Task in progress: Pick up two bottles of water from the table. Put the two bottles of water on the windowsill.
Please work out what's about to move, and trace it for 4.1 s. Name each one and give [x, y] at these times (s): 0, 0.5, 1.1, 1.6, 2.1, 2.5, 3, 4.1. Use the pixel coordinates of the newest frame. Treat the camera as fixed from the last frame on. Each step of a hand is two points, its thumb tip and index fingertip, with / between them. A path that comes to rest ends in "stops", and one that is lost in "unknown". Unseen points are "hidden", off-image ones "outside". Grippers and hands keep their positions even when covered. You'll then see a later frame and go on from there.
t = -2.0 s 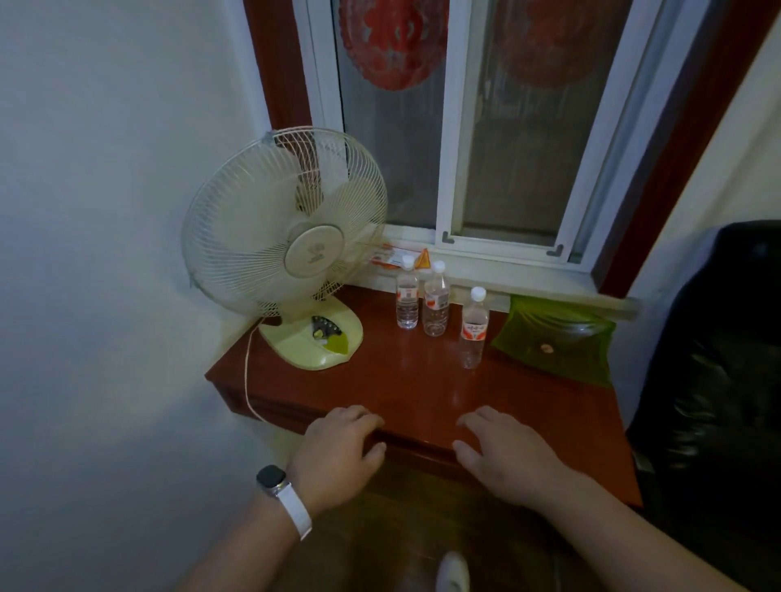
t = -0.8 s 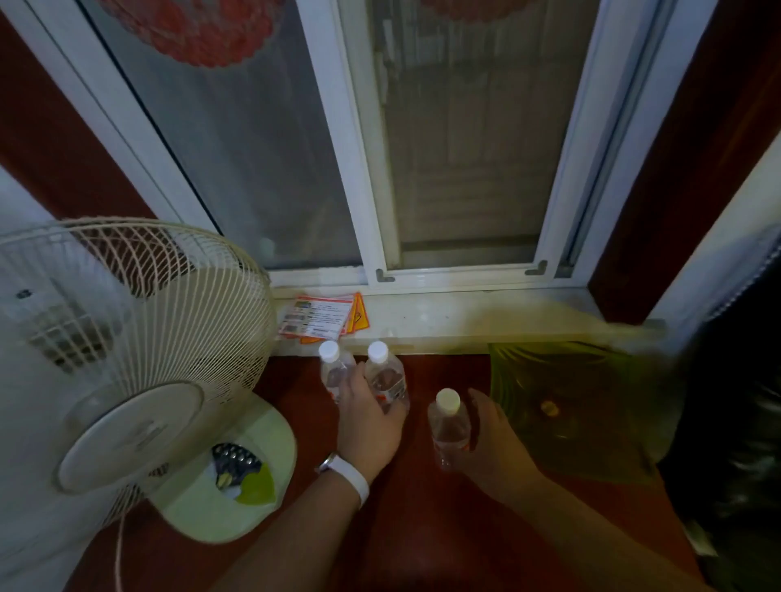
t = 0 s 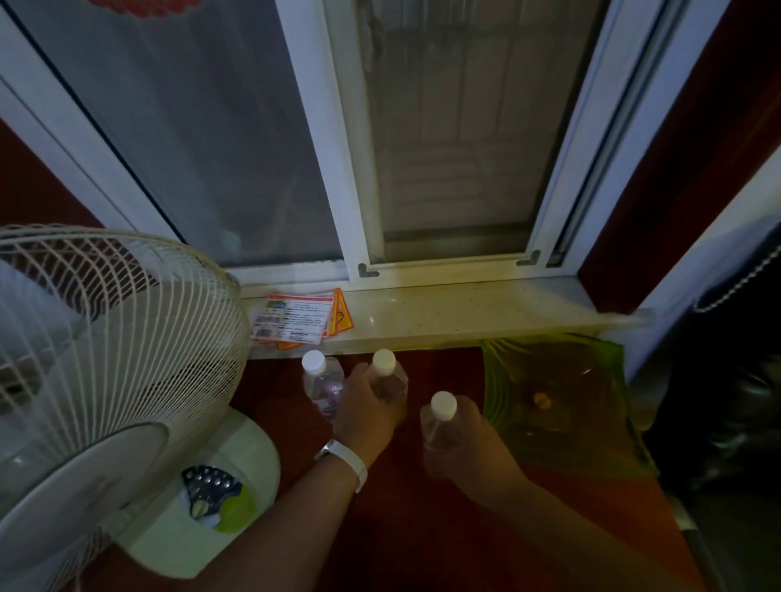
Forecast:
clear plastic water bottle with white cap: [388, 386] [376, 411] [409, 459] [531, 545] outside hidden hidden hidden
clear plastic water bottle with white cap: [441, 433] [457, 439] [503, 506] outside hidden hidden hidden hidden
left hand: [408, 388]/[385, 373] [394, 424]/[360, 387] [407, 482]/[395, 419] outside/[553, 525] outside unknown
right hand: [427, 460]/[442, 424] [441, 450]/[457, 400] [484, 509]/[523, 469] outside unknown

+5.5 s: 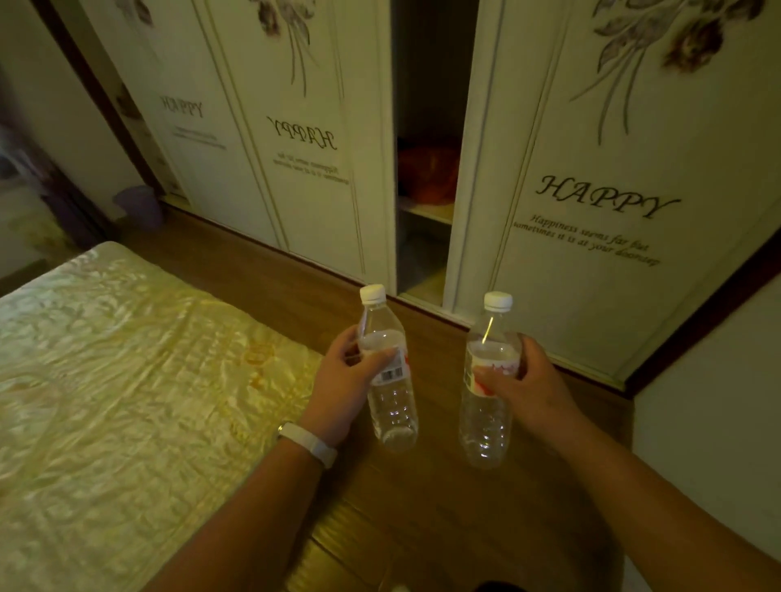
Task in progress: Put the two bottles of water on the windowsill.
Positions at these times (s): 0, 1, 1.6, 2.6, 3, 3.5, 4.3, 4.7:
clear plastic water bottle with white cap: [386, 369] [360, 204] [311, 174] [205, 134] [186, 118] [156, 127] [86, 113] [62, 99]
clear plastic water bottle with white cap: [491, 381] [416, 199] [363, 162] [241, 126] [215, 111] [182, 115] [114, 104] [87, 95]
left hand: [393, 351]/[380, 327] [360, 189]/[349, 183] [308, 161]/[300, 159] [201, 127]/[191, 123] [182, 106]/[170, 112] [149, 120]/[140, 120] [80, 107]/[71, 106] [55, 94]/[46, 92]
right hand: [477, 367]/[495, 334] [408, 184]/[416, 176] [355, 153]/[362, 145] [232, 118]/[232, 116] [205, 104]/[203, 102] [172, 108]/[172, 107] [104, 98]/[104, 97] [79, 91]/[75, 88]

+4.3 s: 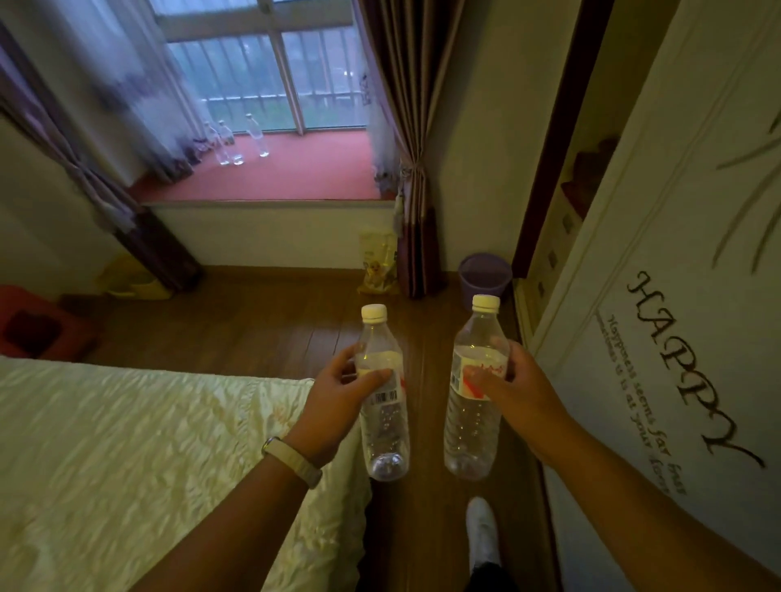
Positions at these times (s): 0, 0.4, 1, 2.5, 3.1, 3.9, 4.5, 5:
clear plastic water bottle with white cap: [382, 394] [401, 285] [361, 214] [252, 115] [182, 115] [149, 111] [156, 109] [167, 114]
clear plastic water bottle with white cap: [477, 389] [467, 281] [415, 211] [288, 115] [222, 119] [187, 121] [190, 109] [200, 113]
left hand: [384, 372]/[377, 347] [397, 271]/[389, 255] [359, 200]/[350, 198] [248, 109]/[242, 109] [181, 110]/[174, 109] [148, 106]/[140, 106] [157, 106]/[151, 103] [167, 110]/[166, 112]
right hand: [466, 369]/[480, 339] [457, 267]/[463, 246] [407, 199]/[413, 184] [280, 109]/[281, 103] [215, 115]/[216, 111] [178, 115]/[184, 115] [181, 103]/[189, 102] [194, 110]/[202, 108]

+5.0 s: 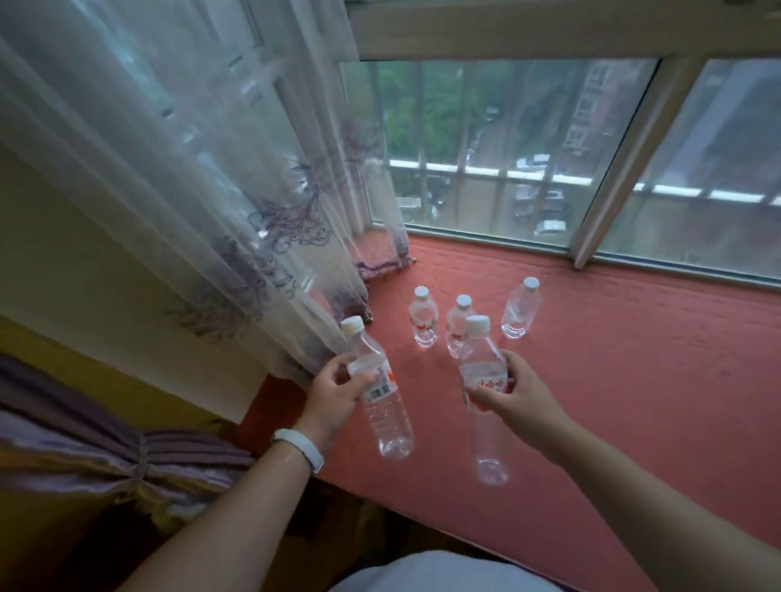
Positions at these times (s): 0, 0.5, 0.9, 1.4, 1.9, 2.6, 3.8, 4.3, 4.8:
clear plastic water bottle with white cap: [377, 389] [371, 337] [391, 338] [404, 342] [402, 346] [403, 349] [403, 349] hidden hidden
clear plastic water bottle with white cap: [484, 400] [443, 359] [447, 352] [445, 360] [443, 362] [442, 364] [442, 364] hidden hidden
left hand: [378, 374]/[367, 361] [376, 340]/[364, 318] [399, 349]/[384, 322] [412, 354]/[397, 329] [410, 363]/[397, 331] [383, 353]/[384, 340] outside unknown
right hand: [468, 392]/[480, 361] [426, 359]/[456, 334] [427, 355]/[461, 333] [430, 368]/[459, 346] [426, 374]/[459, 348] [465, 358]/[479, 344] outside unknown

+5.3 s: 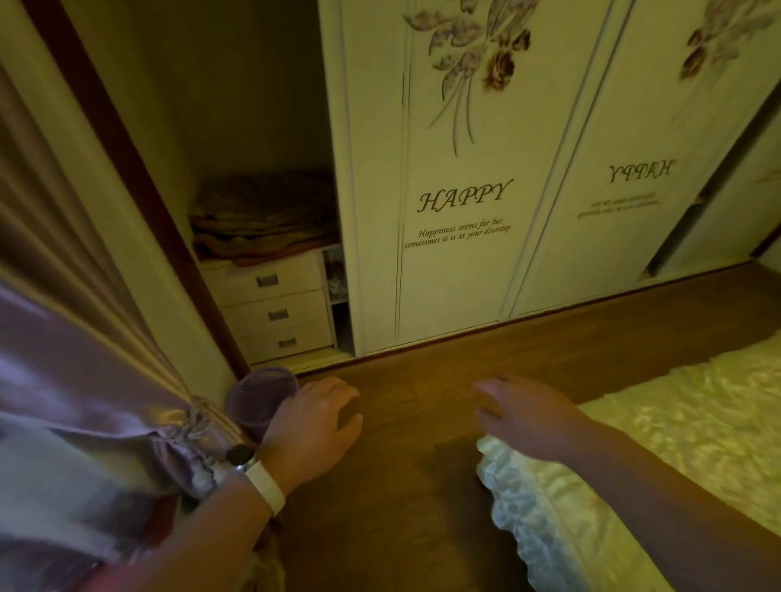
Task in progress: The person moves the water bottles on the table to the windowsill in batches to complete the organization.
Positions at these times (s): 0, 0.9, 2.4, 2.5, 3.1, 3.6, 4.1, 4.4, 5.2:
left hand: [362, 409]/[361, 383] [461, 247]/[458, 244] [659, 178]/[666, 181] [671, 182]/[679, 185] [770, 177]/[775, 180] outside outside outside outside
right hand: [472, 406]/[469, 378] [513, 254]/[512, 251] [695, 191]/[703, 199] [708, 194]/[716, 201] outside outside outside outside outside

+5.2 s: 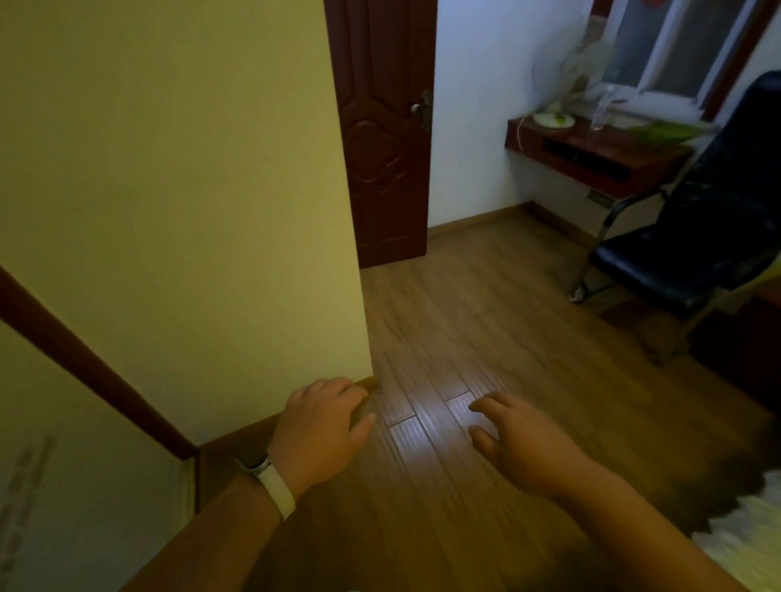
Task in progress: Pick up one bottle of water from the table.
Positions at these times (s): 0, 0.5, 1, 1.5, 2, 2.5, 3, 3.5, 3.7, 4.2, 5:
left hand: [376, 412]/[370, 393] [441, 293]/[438, 291] [509, 227]/[512, 229] [580, 191]/[573, 201] [584, 170]/[584, 168] [573, 133]/[568, 142] [549, 127]/[547, 127] [548, 108]/[541, 115] [553, 98]/[546, 106] [562, 104]/[561, 107] [571, 95]/[573, 97]
right hand: [464, 427]/[461, 398] [502, 314]/[504, 310] [559, 231]/[566, 230] [618, 210]/[619, 213] [626, 178]/[626, 180] [602, 144]/[603, 146] [579, 125]/[580, 126] [572, 115]/[572, 118] [577, 107]/[577, 107] [585, 107]/[586, 112] [589, 95]/[593, 98]

